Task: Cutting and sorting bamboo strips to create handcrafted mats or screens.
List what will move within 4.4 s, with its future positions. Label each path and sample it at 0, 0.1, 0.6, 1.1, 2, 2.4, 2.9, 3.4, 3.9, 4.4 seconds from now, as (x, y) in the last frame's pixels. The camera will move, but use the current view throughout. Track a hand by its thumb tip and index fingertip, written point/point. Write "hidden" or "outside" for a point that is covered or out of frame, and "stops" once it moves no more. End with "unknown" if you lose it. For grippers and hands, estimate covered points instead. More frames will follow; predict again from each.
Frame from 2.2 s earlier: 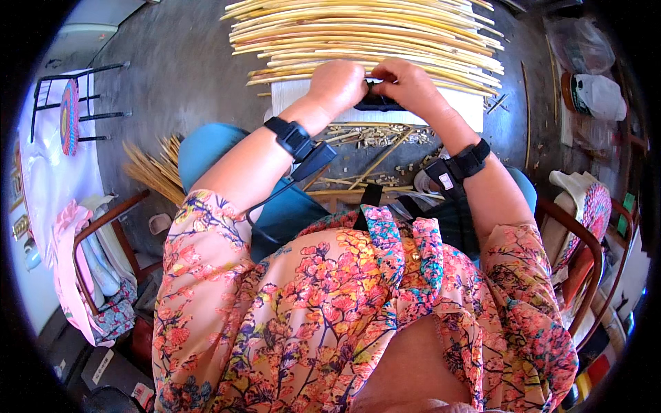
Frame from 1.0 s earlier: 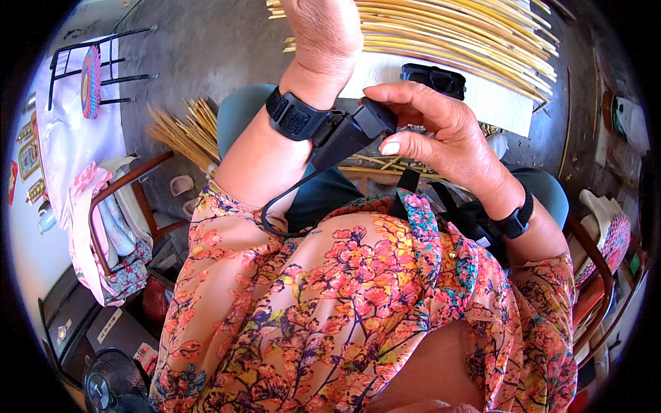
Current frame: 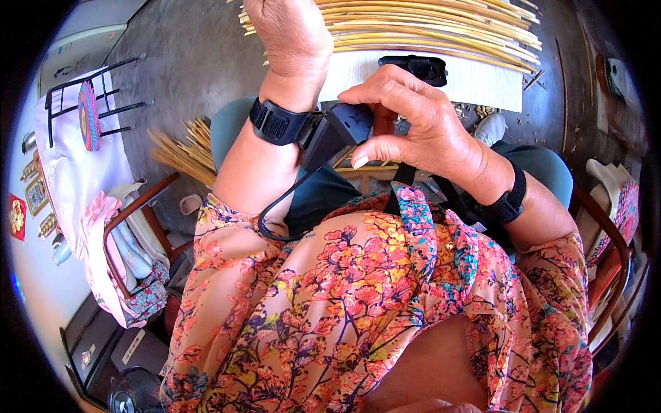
small black lens cap: (353, 121) (352, 121) (362, 94) (349, 115) (363, 85) (362, 81) (359, 82) (362, 80) (360, 88) hidden
right hand: (358, 161)/(349, 103) (355, 163)/(347, 104) (364, 113)/(352, 87) (359, 151)/(342, 106) (340, 147)/(359, 64) (338, 146)/(358, 54) (332, 148)/(354, 62) (336, 117)/(354, 61) (339, 121)/(350, 71) (330, 126)/(342, 67)

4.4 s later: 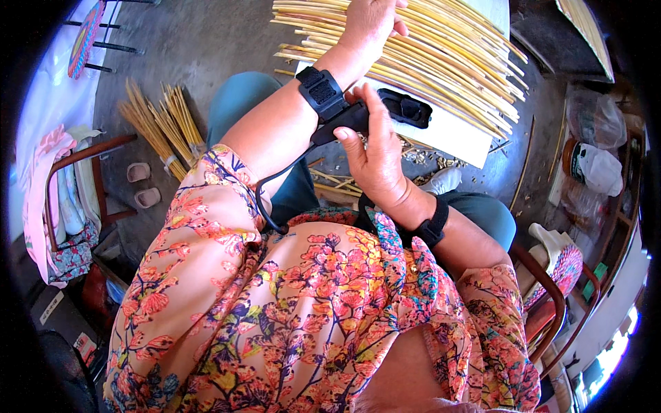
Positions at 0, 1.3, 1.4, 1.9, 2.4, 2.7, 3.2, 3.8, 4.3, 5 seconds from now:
small black lens cap: hidden (421, 88) (424, 82) (443, 77) (480, 171) (480, 184) (484, 188) (485, 173) (481, 167) hidden
left hand: outside/(406, 7) (401, 93)/(404, 78) (414, 98)/(423, 73) (451, 102)/(452, 70) (471, 194)/(493, 169) (464, 205)/(490, 184) (479, 199)/(495, 182) (480, 207)/(494, 168) (476, 187)/(487, 162) (478, 198)/(498, 171)
right hand: (333, 133)/(366, 85) (431, 93)/(434, 90) (434, 88)/(436, 88) (465, 67)/(453, 72) (539, 72)/(517, 62) (537, 72)/(514, 63) (522, 63)/(516, 62) (530, 62)/(520, 59) (528, 56)/(516, 51) (530, 51)/(518, 49)

